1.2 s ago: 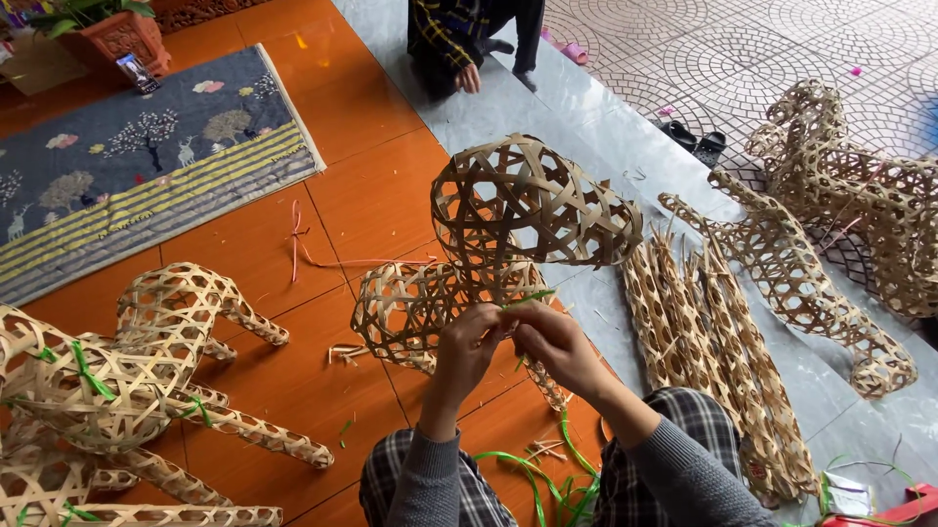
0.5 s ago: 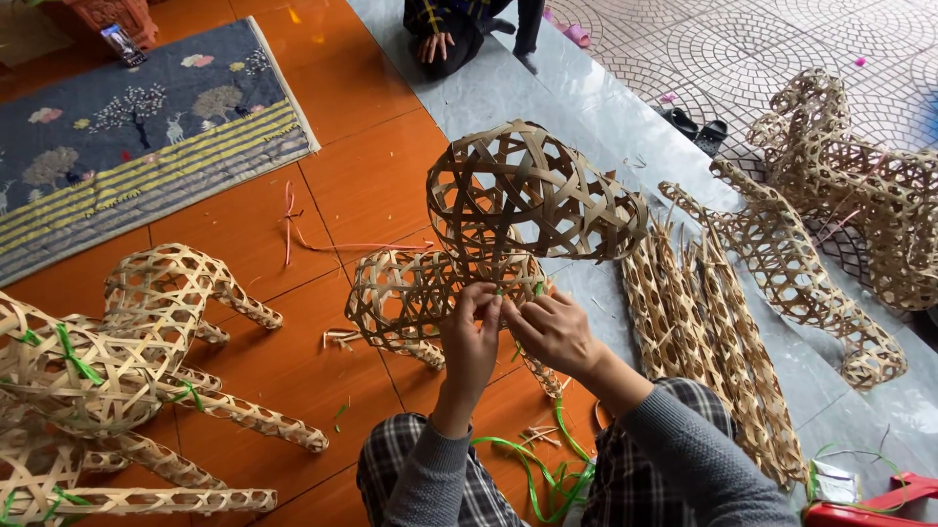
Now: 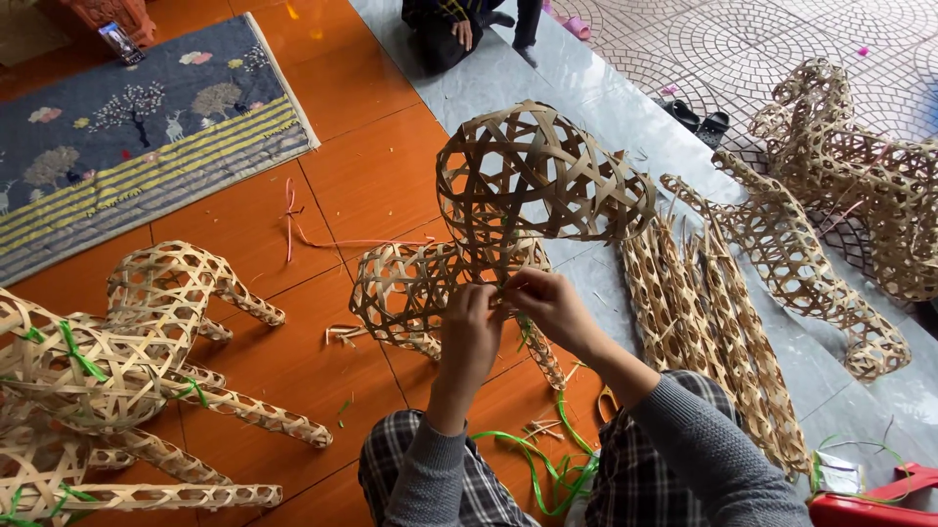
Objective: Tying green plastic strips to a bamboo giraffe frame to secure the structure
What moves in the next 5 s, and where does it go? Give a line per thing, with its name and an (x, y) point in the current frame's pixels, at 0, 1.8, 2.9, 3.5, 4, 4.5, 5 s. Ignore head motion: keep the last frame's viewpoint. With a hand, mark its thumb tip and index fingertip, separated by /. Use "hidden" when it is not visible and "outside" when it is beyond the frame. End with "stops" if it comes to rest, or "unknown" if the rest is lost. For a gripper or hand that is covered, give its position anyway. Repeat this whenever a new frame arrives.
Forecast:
yellow-handled scissors: (607, 401) (598, 356) (515, 342) (515, 329) (515, 328) (529, 342) (567, 360)
left hand: (507, 303)/(498, 295) (505, 294)/(505, 299) (458, 271)/(462, 278) (459, 277)/(464, 283) (458, 277)/(463, 282) (459, 284)/(462, 288) (472, 289)/(466, 287)
right hand: (501, 295)/(494, 293) (576, 356)/(591, 355) (506, 359)/(506, 355) (503, 346)/(505, 334) (502, 334)/(505, 333) (513, 355)/(517, 349) (548, 375)/(556, 364)

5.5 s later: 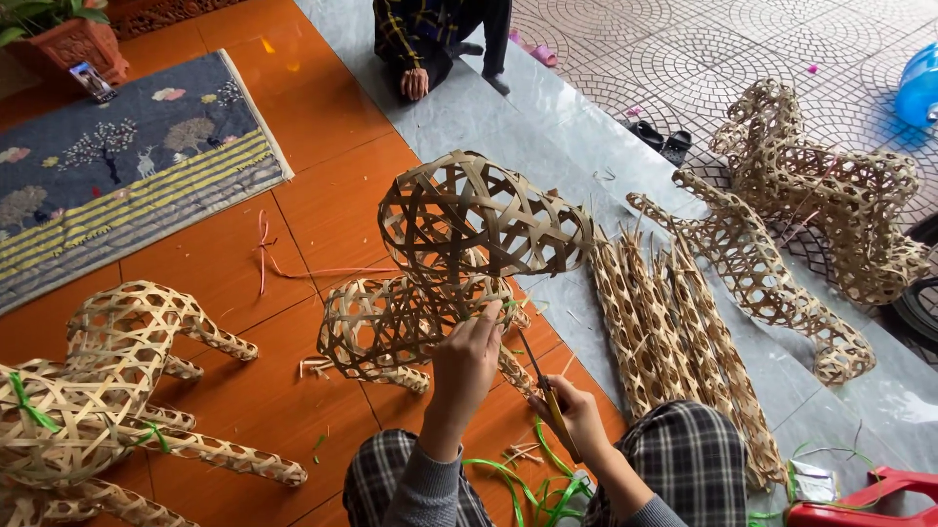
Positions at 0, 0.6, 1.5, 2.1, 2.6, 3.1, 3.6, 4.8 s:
woven bamboo giraffe frame: (447, 278) (444, 292) (451, 281) (451, 284) (440, 294) (436, 303) stops
yellow-handled scissors: (545, 388) (544, 390) (482, 373) (625, 274) (621, 270) (616, 295) (619, 301) (596, 309)
left hand: (496, 328)/(495, 302) (485, 333)/(480, 332) (442, 353)/(443, 355) (462, 350)/(459, 354) (435, 359)/(433, 364) (433, 361)/(430, 366) (427, 364)/(426, 367) (427, 367)/(424, 368)
right hand: (529, 401)/(537, 396) (529, 404)/(535, 396) (486, 384)/(480, 394) (604, 307)/(627, 274) (616, 265)/(631, 279) (627, 307)/(601, 289) (632, 320)/(614, 315) (586, 323)/(583, 309)

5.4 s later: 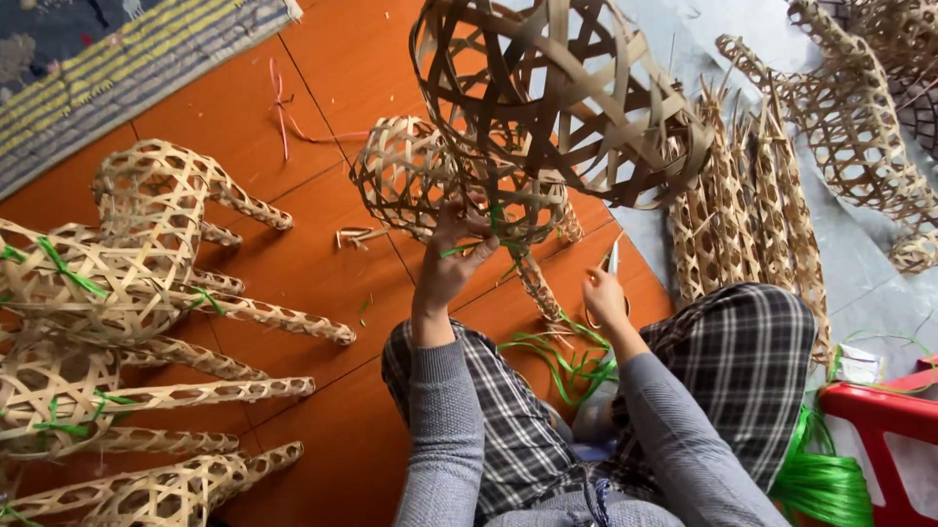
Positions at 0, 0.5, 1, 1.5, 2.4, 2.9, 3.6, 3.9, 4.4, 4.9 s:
woven bamboo giraffe frame: (491, 154) (478, 154) (478, 163) (484, 126) (481, 131) (481, 152) (482, 137) (476, 121) (474, 118) (477, 134)
yellow-handled scissors: (610, 275) (617, 280) (617, 280) (617, 280) (617, 280) (617, 280) (616, 273) (619, 271) (638, 271) (638, 271)
loose bunch of green plastic strips: (569, 362) (569, 362) (575, 360) (571, 339) (575, 344) (560, 335) (553, 336) (553, 336) (565, 342) (593, 340)
left hand: (504, 238)/(496, 237) (511, 216)/(506, 219) (523, 240)/(514, 215) (482, 221)/(489, 206) (475, 210)/(474, 213) (474, 209)/(479, 207) (480, 204)/(486, 194) (474, 202)/(477, 191) (469, 210)/(473, 207) (484, 260)/(485, 244)
right hand: (585, 280)/(584, 267) (516, 261)/(524, 245) (535, 346)/(531, 341) (529, 323)/(524, 306) (588, 286)/(586, 282) (574, 327)/(573, 328) (588, 300)/(598, 292) (579, 289)/(582, 283) (554, 343)/(551, 345) (537, 330)/(535, 328)

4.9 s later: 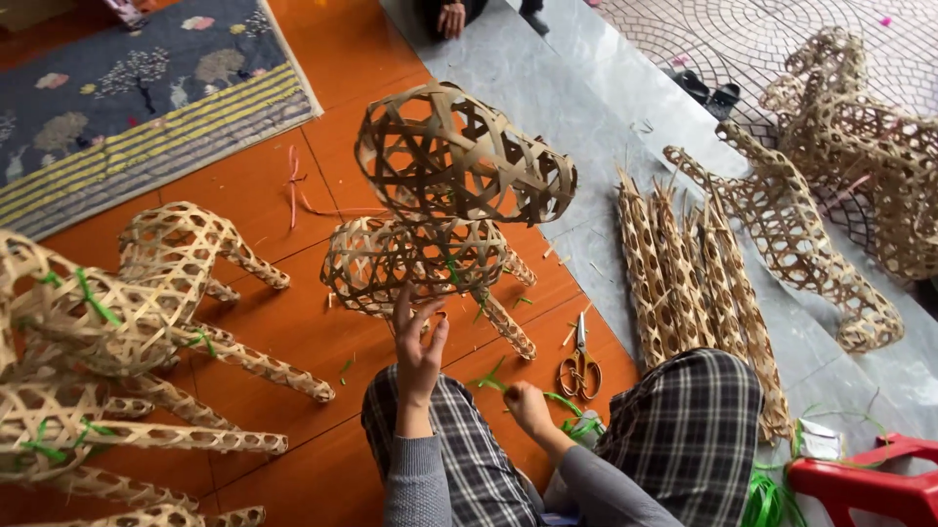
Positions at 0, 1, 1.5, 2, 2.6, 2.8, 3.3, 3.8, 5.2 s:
loose bunch of green plastic strips: (554, 410) (545, 438) (545, 438) (691, 350) (781, 320) (803, 331) (870, 358) (849, 397) (645, 444)
left hand: (444, 320)/(447, 307) (529, 379)/(530, 390) (562, 360)/(565, 367) (576, 384)/(581, 367) (540, 386)/(564, 373) (570, 359)/(584, 346) (602, 306)/(607, 305) (454, 333)/(461, 323) (519, 368)/(517, 373)
right hand: (505, 400)/(503, 398) (692, 350)/(693, 333) (659, 365)/(652, 360) (686, 328)/(692, 331) (735, 282)/(740, 296) (730, 308)/(740, 323) (804, 337)/(799, 330) (905, 390)/(926, 385) (517, 372)/(514, 372)

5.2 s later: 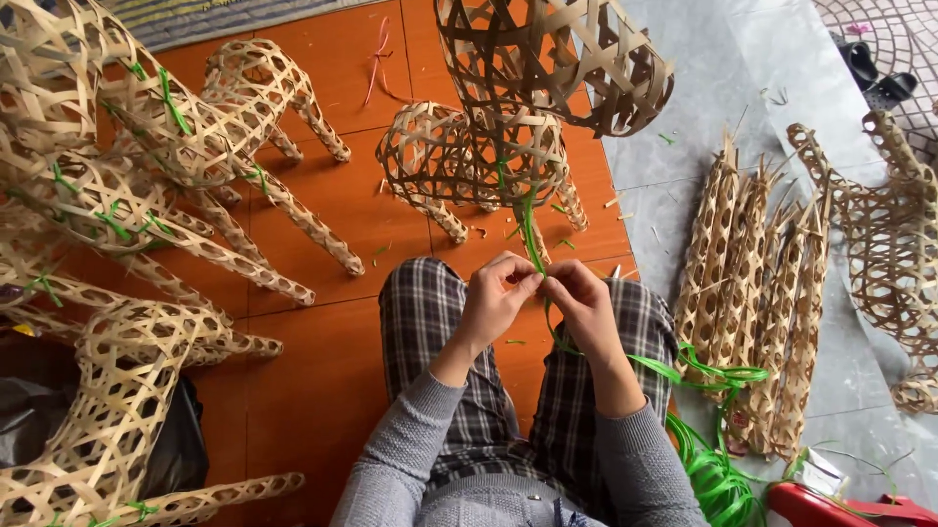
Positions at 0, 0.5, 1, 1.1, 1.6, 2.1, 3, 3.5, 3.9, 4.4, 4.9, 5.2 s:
loose bunch of green plastic strips: (645, 363) (684, 377) (716, 361) (718, 361) (713, 358) (716, 351) (693, 371) (711, 363) (675, 343) (686, 362) (663, 382) (682, 415)
left hand: (543, 274)/(540, 278) (566, 269)/(561, 270) (558, 274)/(552, 282) (556, 277)/(548, 284) (551, 279)/(538, 293) (562, 282)/(548, 297) (488, 271)/(503, 285) (465, 267)/(480, 273) (362, 230)/(375, 237) (273, 195)/(287, 194) (478, 250)/(494, 256) (607, 334)/(631, 308)
right hand: (540, 278)/(537, 278) (562, 268)/(560, 272) (552, 278)/(549, 280) (551, 282)/(549, 285) (557, 292)/(560, 291) (553, 275)/(557, 274) (561, 286)/(566, 286) (656, 303)/(660, 311) (813, 362)/(803, 368) unknown

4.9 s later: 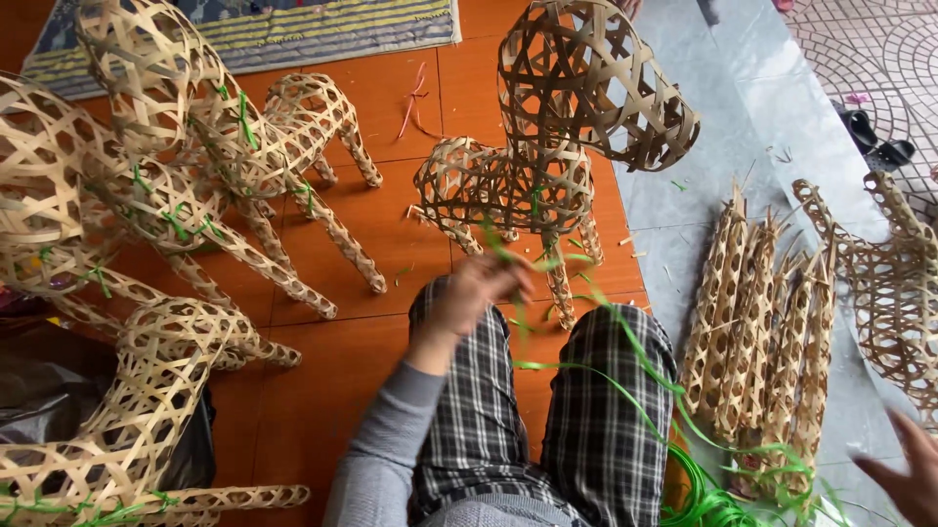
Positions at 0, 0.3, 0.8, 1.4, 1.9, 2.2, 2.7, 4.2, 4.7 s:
loose bunch of green plastic strips: (682, 410) (695, 447) (706, 436) (763, 430) stops
left hand: (517, 271)/(531, 277) (632, 356)/(655, 334) (590, 333)/(595, 332) (524, 196)/(525, 170) (539, 183)/(530, 151) (547, 177)/(533, 150) (547, 165)/(535, 158) (534, 177)/(526, 194) (543, 169)/(542, 169)
right hand: (854, 457)/(889, 402) (646, 368)/(625, 356) (657, 353)/(658, 311) (594, 193)/(597, 195) (558, 174)/(557, 167) (545, 175)/(541, 164) (551, 178)/(546, 167) (548, 186)/(537, 191) (552, 175)/(543, 175)

